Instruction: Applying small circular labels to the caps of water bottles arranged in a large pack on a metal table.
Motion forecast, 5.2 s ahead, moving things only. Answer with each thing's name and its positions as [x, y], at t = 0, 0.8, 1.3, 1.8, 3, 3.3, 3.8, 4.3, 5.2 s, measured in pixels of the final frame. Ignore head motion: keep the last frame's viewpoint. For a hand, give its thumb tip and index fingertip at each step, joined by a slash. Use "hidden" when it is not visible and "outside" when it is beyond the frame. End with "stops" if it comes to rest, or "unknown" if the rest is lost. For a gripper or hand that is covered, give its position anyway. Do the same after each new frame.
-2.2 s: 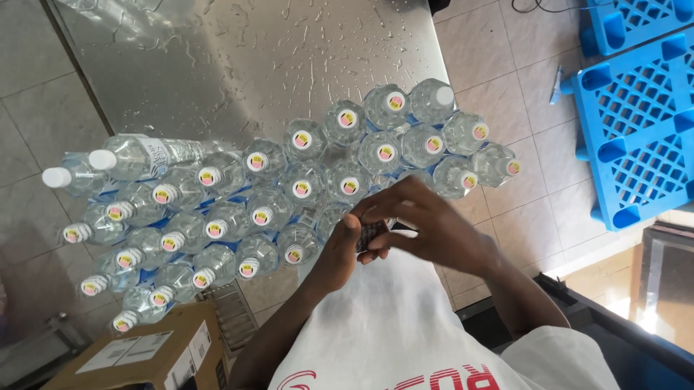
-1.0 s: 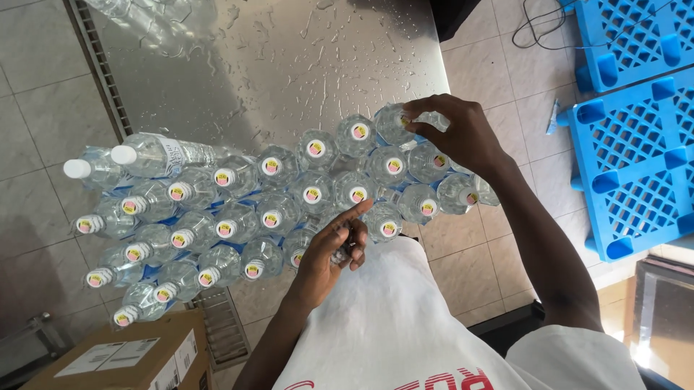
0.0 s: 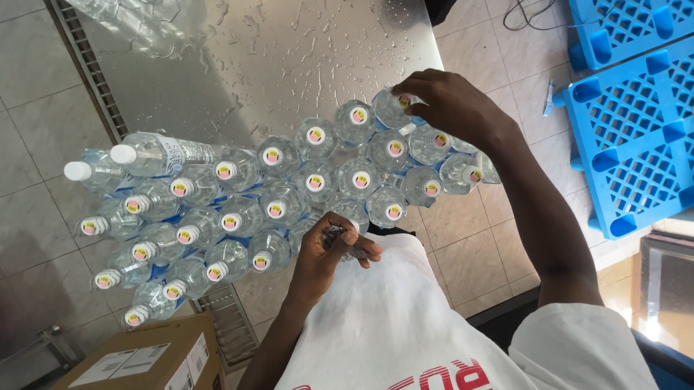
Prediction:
bunch of clear plastic cap seals: [342, 241] [356, 234] [358, 267] [390, 268] [446, 252] [453, 251] [455, 243] [466, 236] [445, 229]
clear plastic cap seal: hidden hidden [394, 265] [477, 215] [484, 183] [482, 181] [479, 178] hidden hidden
left hand: [355, 231]/[354, 238] [383, 230]/[369, 231] [381, 270]/[376, 263] [400, 268]/[414, 241] [466, 248]/[470, 231] [473, 246]/[473, 240] [474, 233]/[471, 234] [481, 239]/[478, 230] [460, 230]/[463, 217]
right hand: [408, 111]/[393, 93] [372, 260]/[372, 216] [386, 273]/[400, 232] [480, 206]/[484, 195] [486, 189]/[482, 168] [486, 188]/[470, 179] [480, 191]/[463, 173] [484, 243]/[475, 225] [522, 170]/[530, 164]

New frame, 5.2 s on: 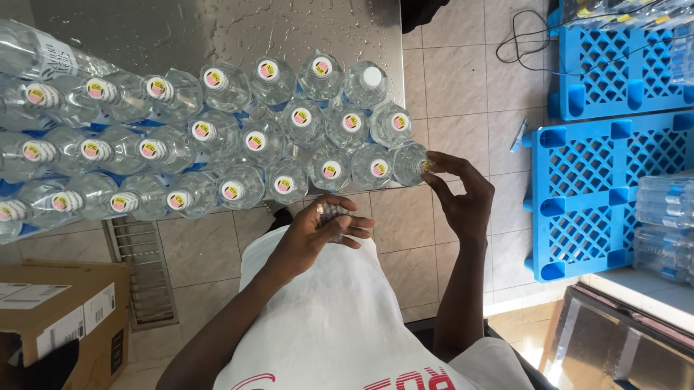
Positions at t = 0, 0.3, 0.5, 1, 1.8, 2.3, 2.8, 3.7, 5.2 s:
bunch of clear plastic cap seals: [331, 216] [330, 218] [325, 218] [338, 228] [311, 230] [328, 238] hidden hidden hidden
clear plastic cap seal: hidden hidden hidden [360, 225] [400, 115] [402, 123] [400, 130] hidden hidden
left hand: [344, 219]/[355, 208] [349, 223]/[349, 217] [345, 222]/[344, 217] [363, 237]/[356, 231] [329, 225]/[335, 231] [345, 231]/[352, 237] [324, 256]/[337, 252] outside [459, 382]/[444, 385]
right hand: [422, 173]/[429, 168] [416, 175]/[430, 151] [417, 178]/[424, 155] [361, 242]/[359, 214] [407, 106]/[401, 103] [399, 138]/[396, 99] [398, 151]/[396, 111] [299, 331]/[301, 330] [416, 327]/[415, 322]

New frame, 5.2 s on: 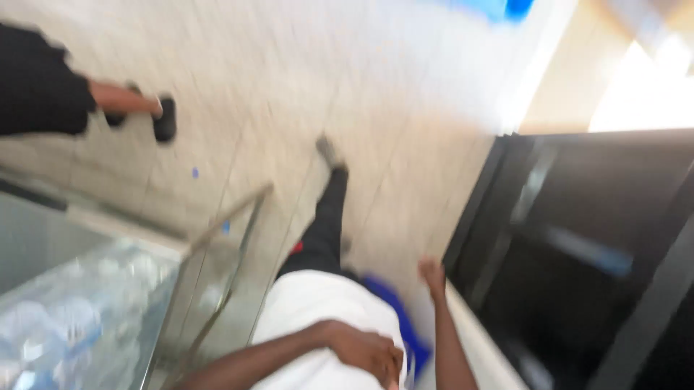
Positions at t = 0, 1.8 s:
left hand: [389, 386]/[393, 389] outside
right hand: [427, 260]/[426, 255] outside

